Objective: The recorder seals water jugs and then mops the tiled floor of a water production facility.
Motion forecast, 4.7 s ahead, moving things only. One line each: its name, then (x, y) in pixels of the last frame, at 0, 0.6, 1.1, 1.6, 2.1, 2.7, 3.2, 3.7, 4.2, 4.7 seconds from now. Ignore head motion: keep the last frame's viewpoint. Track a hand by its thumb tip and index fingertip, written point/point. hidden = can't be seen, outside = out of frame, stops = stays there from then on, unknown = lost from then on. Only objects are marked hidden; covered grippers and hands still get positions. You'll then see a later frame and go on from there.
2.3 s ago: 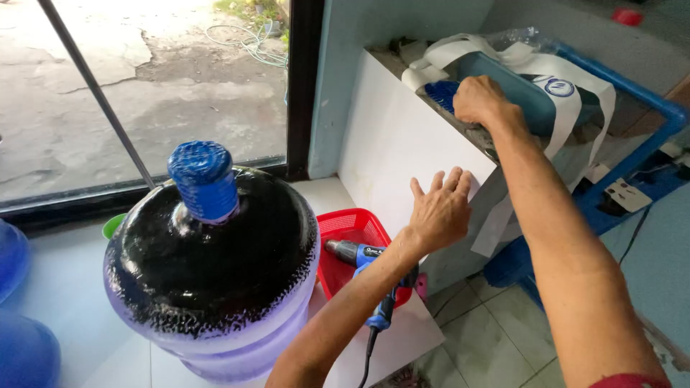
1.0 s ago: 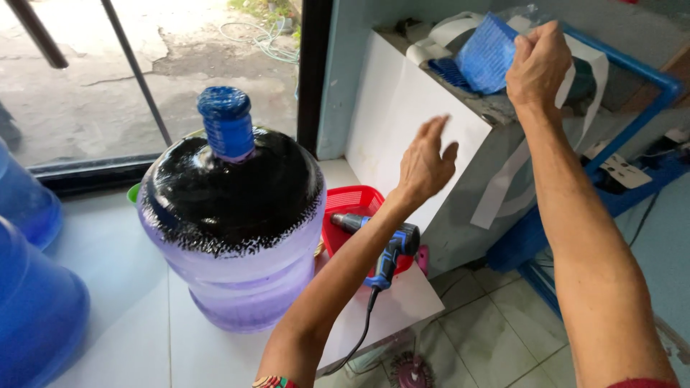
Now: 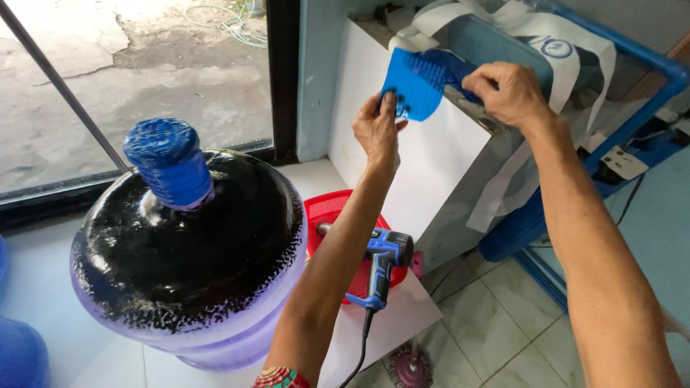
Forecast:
blue plastic shrink seal: (413, 84) (457, 85) hidden hidden hidden hidden hidden hidden hidden hidden
left hand: (388, 94)/(389, 91) (445, 108)/(441, 61) (317, 188)/(314, 162) (42, 346)/(18, 337) outside outside unknown
right hand: (468, 78)/(469, 78) (474, 96)/(475, 97) (332, 201)/(330, 223) outside outside outside unknown

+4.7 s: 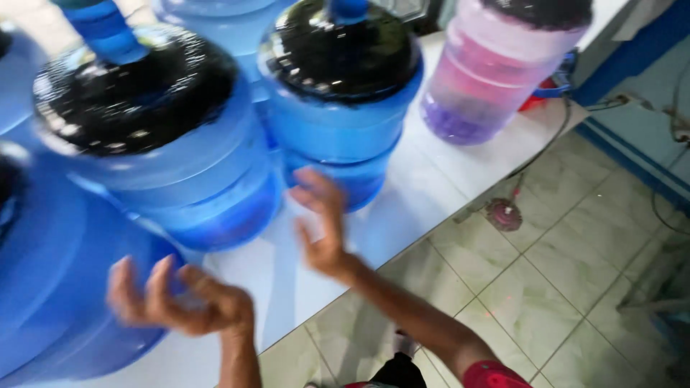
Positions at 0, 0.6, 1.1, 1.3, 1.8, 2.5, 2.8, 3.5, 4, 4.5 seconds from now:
left hand: (180, 268)/(159, 261) (275, 152)/(231, 146) (323, 165)/(295, 154) (382, 192)/(368, 173) (464, 209)/(440, 184) (499, 280)/(489, 246) (532, 302)/(546, 268) outside/(667, 382) outside outside
right hand: (297, 214)/(294, 191) (477, 138)/(481, 118) (427, 157)/(426, 137) (451, 173)/(449, 155) (466, 201)/(464, 174) (501, 267)/(512, 242) (550, 307)/(578, 295) outside outside outside

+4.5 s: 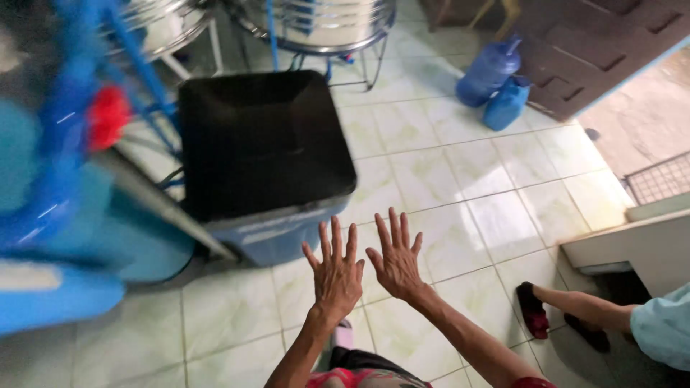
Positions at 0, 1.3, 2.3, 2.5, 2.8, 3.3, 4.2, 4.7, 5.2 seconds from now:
left hand: (362, 263)/(349, 226) (497, 52)/(478, 34) (403, 116)/(383, 110) (366, 245)/(344, 264) outside outside outside outside outside
right hand: (363, 253)/(375, 218) (502, 43)/(497, 22) (431, 94)/(403, 73) (427, 219)/(396, 209) (266, 386)/outside outside outside outside unknown

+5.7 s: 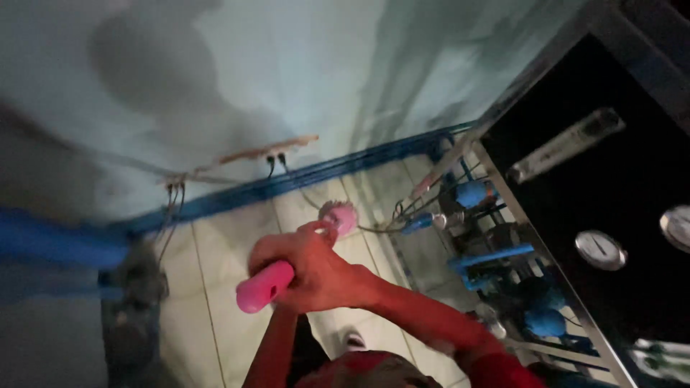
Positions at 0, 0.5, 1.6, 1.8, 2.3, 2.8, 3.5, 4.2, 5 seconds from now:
pink spin mop: (315, 239) (332, 215) (482, 269) (514, 318) (554, 319) (528, 327) (514, 345) (499, 371) outside
left hand: (280, 257)/(281, 242) (247, 266)/(263, 242) (419, 288)/(439, 287) (453, 314)/(478, 314) (456, 297)/(488, 293) (453, 300)/(480, 293) (439, 340)/(454, 326) (483, 380)/(481, 380) outside
right hand: (268, 290)/(261, 263) (264, 304)/(291, 294) (403, 299)/(423, 292) (415, 318)/(438, 317) (457, 305)/(490, 299) (456, 317)/(483, 298) (473, 312)/(506, 302) (414, 285)/(436, 267) outside/(413, 358)

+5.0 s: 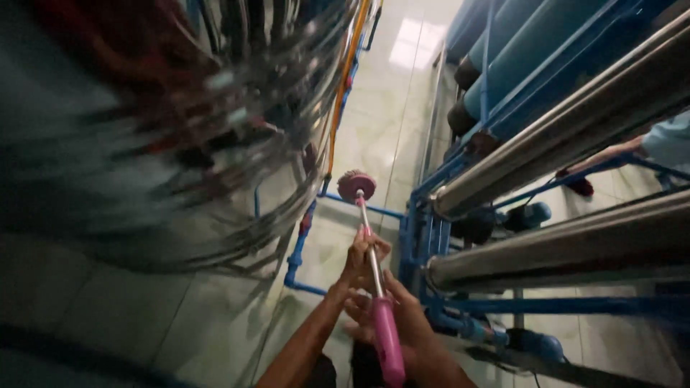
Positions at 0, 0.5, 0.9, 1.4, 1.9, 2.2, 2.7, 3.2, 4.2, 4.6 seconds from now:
pink spin mop: (368, 235) (389, 206) (400, 201) (397, 172) (392, 134) (386, 131) (408, 106) (426, 78) (426, 39) (456, 26)
left hand: (375, 243)/(383, 249) (387, 224)/(394, 221) (413, 224)/(418, 228) (408, 192)/(422, 193) (397, 153)/(410, 155) (395, 155)/(389, 162) (407, 137)/(406, 141) (427, 108)/(426, 112) (422, 61)/(423, 65) (451, 45)/(450, 48)
right hand: (385, 273)/(359, 285) (394, 242)/(387, 242) (404, 236)/(401, 233) (411, 194)/(405, 197) (391, 156)/(391, 159) (383, 152)/(388, 152) (400, 131)/(404, 133) (429, 94)/(426, 95) (420, 43)/(419, 42) (451, 28)/(452, 27)

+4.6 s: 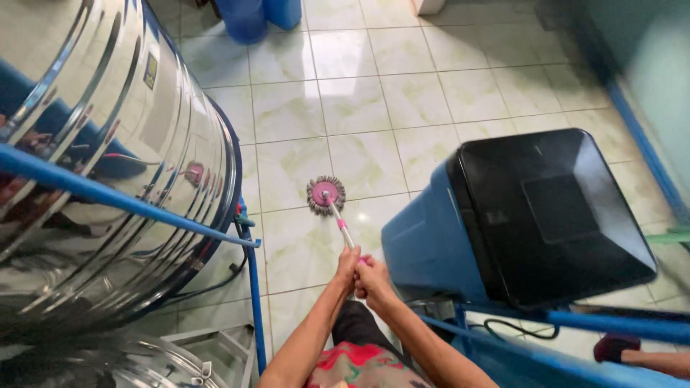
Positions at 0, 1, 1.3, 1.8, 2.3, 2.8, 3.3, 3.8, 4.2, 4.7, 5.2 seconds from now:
pink spin mop: (342, 225) (310, 80) (311, 51) (319, 9) outside outside outside outside outside outside outside
left hand: (359, 248)/(358, 247) (321, 110)/(321, 115) (320, 79)/(320, 84) (327, 41)/(327, 44) outside outside outside outside/(331, 0) outside outside outside
right hand: (356, 265)/(358, 267) (316, 99)/(317, 100) (313, 66)/(316, 66) (321, 23)/(324, 28) outside outside outside outside outside outside outside

